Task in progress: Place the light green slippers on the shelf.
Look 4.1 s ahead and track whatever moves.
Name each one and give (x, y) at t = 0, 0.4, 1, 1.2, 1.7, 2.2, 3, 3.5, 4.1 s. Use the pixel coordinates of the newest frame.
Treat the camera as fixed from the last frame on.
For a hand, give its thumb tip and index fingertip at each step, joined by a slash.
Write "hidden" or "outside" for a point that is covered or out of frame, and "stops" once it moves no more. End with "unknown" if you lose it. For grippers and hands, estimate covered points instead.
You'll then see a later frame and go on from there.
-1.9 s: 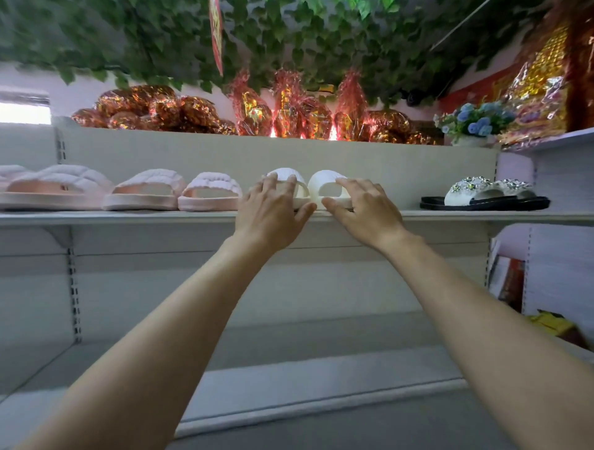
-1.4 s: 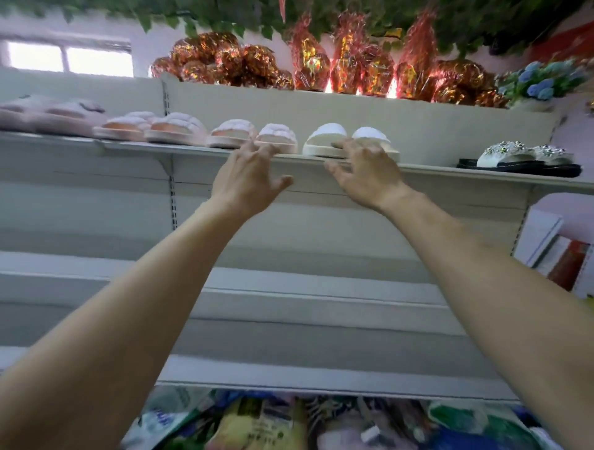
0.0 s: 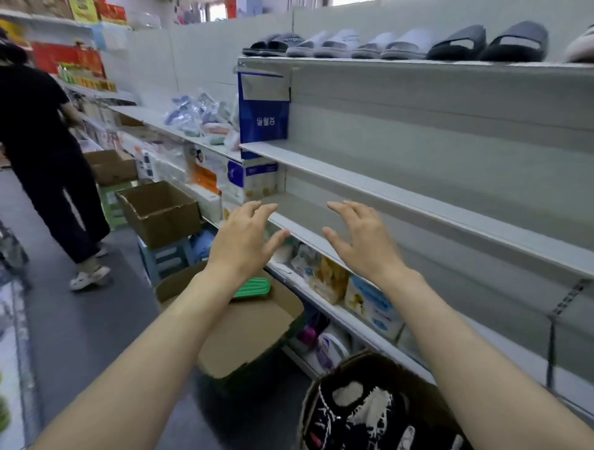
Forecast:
light green slipper: (196, 300) (196, 300) (196, 300) (197, 301) (198, 309) (200, 311) (233, 310) (334, 345) outside
light green slipper: (207, 310) (207, 310) (207, 310) (207, 310) (222, 326) (219, 335) (260, 345) (392, 412) outside
left hand: (286, 230)/(273, 203) (225, 208)/(219, 196) (200, 270)/(196, 270) (191, 290)/(185, 288) (195, 298)/(189, 300) (194, 304)/(191, 305) (220, 300)/(223, 298) (310, 329)/(324, 310) outside
right hand: (326, 228)/(331, 201) (257, 206)/(265, 194) (211, 273)/(220, 270) (195, 292)/(205, 289) (203, 313)/(233, 307) (201, 311)/(215, 328) (243, 322)/(261, 332) (359, 390)/(402, 414) outside

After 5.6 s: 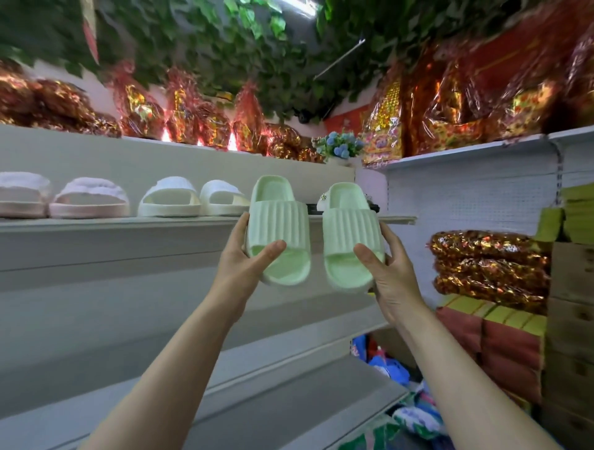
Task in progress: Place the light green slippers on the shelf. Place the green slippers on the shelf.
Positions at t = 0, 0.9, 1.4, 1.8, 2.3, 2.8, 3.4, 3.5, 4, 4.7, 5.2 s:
light green slipper: (278, 229) (319, 199) (332, 194) (317, 197) (305, 199) (309, 200) (291, 206) (291, 206) hidden hidden hidden
light green slipper: (351, 236) (361, 202) (342, 199) (351, 197) (339, 198) (339, 200) (334, 209) (334, 209) hidden hidden hidden
left hand: (284, 245)/(260, 211) (295, 180)/(270, 208) (335, 208)/(297, 186) (319, 210)/(290, 187) (303, 209)/(280, 190) (304, 209)/(278, 192) outside outside unknown
right hand: (355, 248)/(372, 221) (353, 209)/(351, 195) (337, 184)/(333, 196) (326, 207)/(326, 193) (311, 209)/(313, 195) (311, 208)/(315, 194) (85, 265)/(101, 232) outside unknown

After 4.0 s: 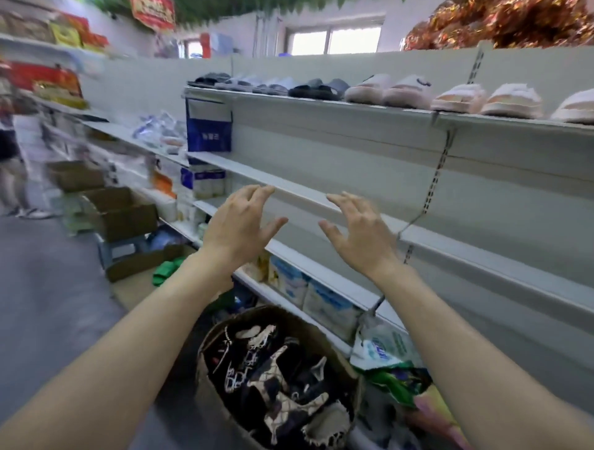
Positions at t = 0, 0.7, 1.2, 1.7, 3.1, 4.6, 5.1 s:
bright green slipper: (165, 271) (165, 271) (165, 271) (165, 271) (170, 270) (155, 169) (189, 154)
bright green slipper: (175, 278) (175, 278) (175, 278) (175, 278) (176, 282) (166, 169) (189, 149)
left hand: (283, 216)/(269, 184) (143, 178)/(137, 161) (133, 203)/(133, 195) (145, 246)/(144, 243) (166, 268)/(169, 267) (146, 154)/(155, 156) (184, 140)/(189, 141)
right hand: (322, 220)/(331, 196) (162, 178)/(171, 164) (150, 208)/(163, 203) (164, 260)/(175, 263) (170, 281)/(177, 281) (164, 162)/(166, 157) (185, 144)/(188, 139)

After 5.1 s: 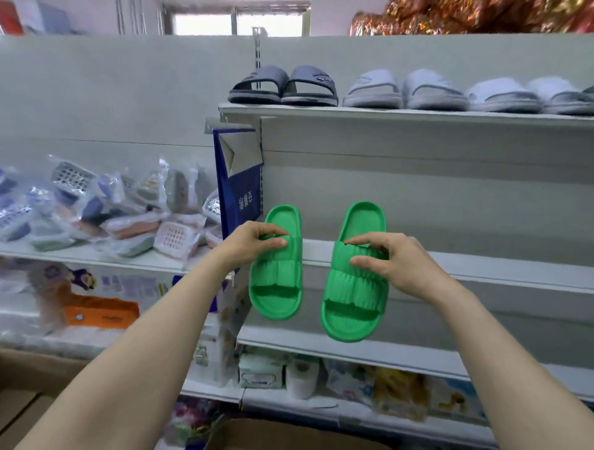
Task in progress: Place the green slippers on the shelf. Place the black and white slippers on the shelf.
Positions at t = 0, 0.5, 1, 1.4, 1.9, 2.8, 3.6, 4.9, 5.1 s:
bright green slipper: (277, 263) (274, 250) (271, 245) (271, 243) (263, 232) (267, 229) stops
bright green slipper: (356, 271) (331, 247) (321, 249) (317, 247) (302, 236) stops
left hand: (287, 242)/(291, 237) (283, 226)/(287, 221) (272, 246)/(271, 227) (284, 276)/(278, 237) (276, 257)/(265, 225) (309, 256)/(299, 221) outside outside outside
right hand: (351, 261)/(346, 245) (322, 236)/(318, 222) (308, 230)/(309, 218) (299, 274)/(323, 237) (282, 260)/(308, 224) (340, 247)/(347, 229) outside outside outside

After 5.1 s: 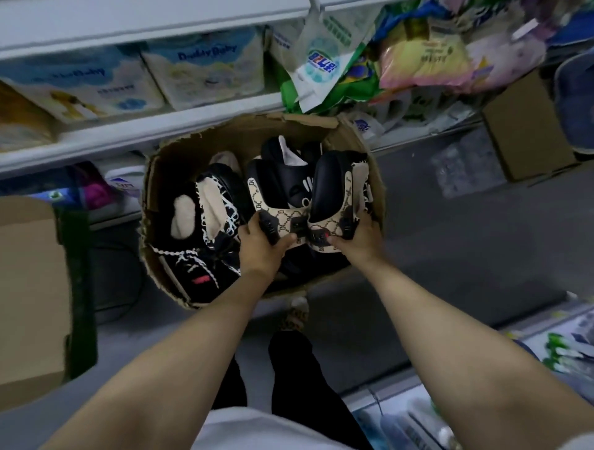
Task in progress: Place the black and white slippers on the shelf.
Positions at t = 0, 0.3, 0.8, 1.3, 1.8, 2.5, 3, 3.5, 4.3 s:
black slide with beige SMILE strap: (276, 209) (276, 209) (278, 210) (278, 208) (271, 190) hidden hidden hidden hidden
black slide with beige SMILE strap: (331, 204) (329, 206) (325, 206) (335, 207) (340, 186) hidden hidden hidden hidden
left hand: (295, 235)/(257, 214) (294, 234)/(256, 217) (301, 238)/(256, 213) (292, 226)/(265, 220) (257, 205)/(236, 170) unknown
right hand: (326, 238)/(356, 212) (323, 235)/(349, 211) (314, 242)/(341, 218) (338, 216)/(340, 212) (360, 171)/(359, 148) (193, 47)/outside unknown

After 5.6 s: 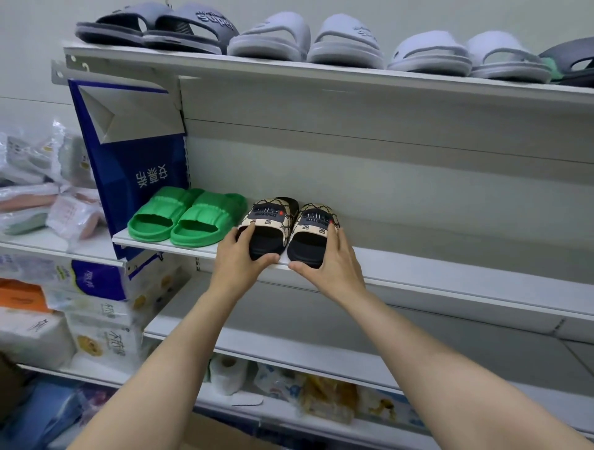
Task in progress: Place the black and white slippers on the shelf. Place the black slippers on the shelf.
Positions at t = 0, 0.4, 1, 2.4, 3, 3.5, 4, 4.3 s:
black slide with beige SMILE strap: (268, 225) (275, 225) (346, 250) hidden hidden hidden hidden hidden
black slide with beige SMILE strap: (312, 234) (320, 234) (390, 253) hidden hidden hidden hidden hidden
left hand: (278, 256)/(251, 226) (282, 251)/(251, 223) (513, 263)/(474, 211) outside outside outside outside outside
right hand: (290, 262)/(334, 221) (305, 255)/(336, 221) (550, 263)/(547, 219) outside outside outside outside outside

